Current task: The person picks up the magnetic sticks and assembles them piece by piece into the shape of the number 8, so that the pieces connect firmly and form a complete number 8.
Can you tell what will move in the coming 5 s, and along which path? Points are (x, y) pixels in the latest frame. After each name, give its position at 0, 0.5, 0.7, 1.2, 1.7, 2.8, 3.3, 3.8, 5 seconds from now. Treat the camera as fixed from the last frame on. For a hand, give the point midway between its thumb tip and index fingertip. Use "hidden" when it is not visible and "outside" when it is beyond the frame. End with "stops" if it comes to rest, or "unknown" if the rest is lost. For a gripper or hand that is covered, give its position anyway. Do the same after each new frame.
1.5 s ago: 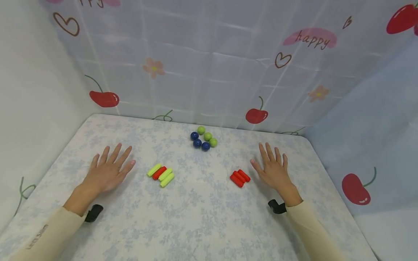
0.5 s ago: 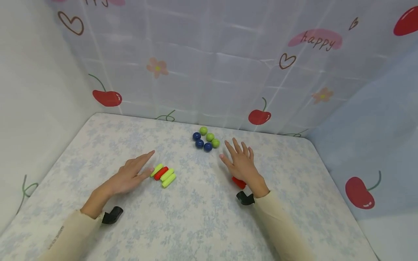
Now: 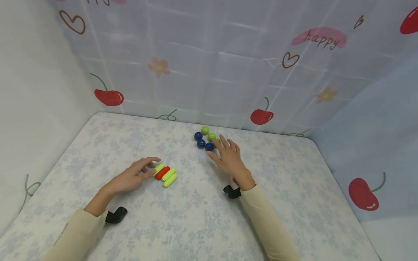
yellow-green magnetic stick: (159, 168) (158, 168) (158, 168) (158, 169) (155, 166) (187, 165) (205, 172) stops
dark blue magnetic ball: (210, 146) (210, 146) (210, 147) (211, 151) (212, 156) (215, 171) (216, 174) stops
left hand: (160, 166) (160, 169) (159, 169) (158, 170) (155, 167) (188, 168) (204, 173) (206, 174) (200, 153)
right hand: (212, 146) (209, 144) (209, 145) (209, 151) (210, 156) (214, 173) (216, 176) stops

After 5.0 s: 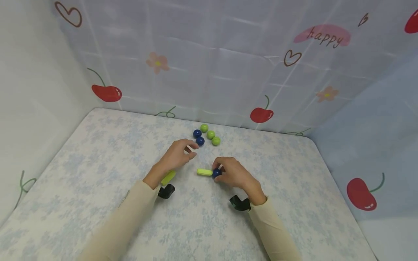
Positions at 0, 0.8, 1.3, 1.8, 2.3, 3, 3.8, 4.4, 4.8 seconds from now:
dark blue magnetic ball: (200, 141) (200, 142) (198, 146) (195, 152) (192, 163) (192, 168) stops
left hand: (199, 151) (203, 142) (203, 147) (200, 154) (197, 165) (197, 171) (190, 167) (170, 165) (167, 168)

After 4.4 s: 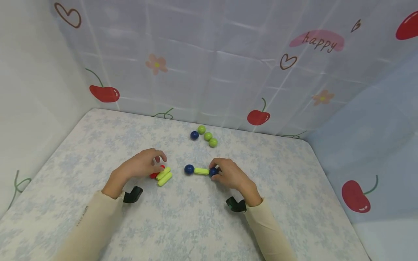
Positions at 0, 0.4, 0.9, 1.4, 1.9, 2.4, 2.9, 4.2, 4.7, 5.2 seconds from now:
red magnetic stick: (157, 172) (158, 172) (159, 169) (161, 160) (177, 169) (186, 180) stops
left hand: (167, 166) (164, 169) (164, 168) (166, 163) (182, 169) (192, 169) stops
right hand: (212, 174) (212, 174) (212, 174) (212, 174) (212, 173) (212, 173) (212, 173) (215, 158) (217, 144) (213, 146)

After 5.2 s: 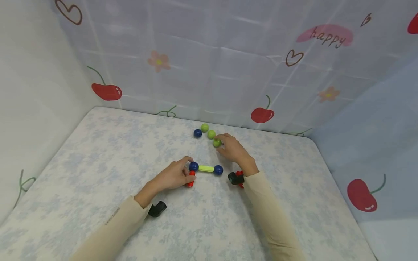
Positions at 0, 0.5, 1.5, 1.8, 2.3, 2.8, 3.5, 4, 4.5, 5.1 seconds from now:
green magnetic ball: (217, 143) (220, 148) (213, 166) (208, 173) (196, 186) (194, 189) stops
right hand: (217, 145) (219, 150) (211, 168) (206, 174) (195, 186) (193, 187) (193, 187) (215, 183) (237, 179) (238, 180)

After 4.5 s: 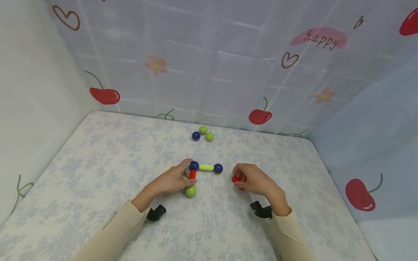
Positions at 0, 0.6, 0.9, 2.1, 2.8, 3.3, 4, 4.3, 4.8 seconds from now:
red magnetic stick: (237, 181) (237, 183) (237, 183) (220, 186) (205, 192) stops
left hand: (196, 170) (197, 178) (196, 184) (196, 187) (198, 191) stops
right hand: (235, 180) (237, 182) (236, 183) (217, 187) (203, 193) (203, 192) (205, 185) (211, 166) (216, 139)

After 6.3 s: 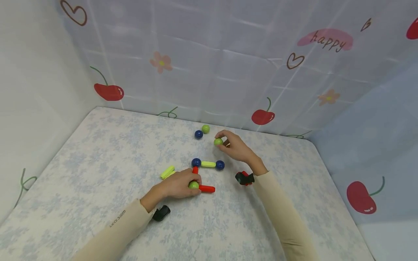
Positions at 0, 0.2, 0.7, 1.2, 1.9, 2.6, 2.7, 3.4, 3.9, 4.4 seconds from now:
green magnetic ball: (218, 142) (218, 153) (222, 184) (221, 188) stops
red magnetic stick: (243, 179) (243, 179) (243, 179) (243, 179) (243, 179) (241, 177) (241, 177) (234, 176) (222, 174) (222, 176)
right hand: (218, 143) (217, 154) (220, 185) (219, 190) (232, 177) (239, 178) (239, 178) (232, 178) (221, 170) (222, 170)

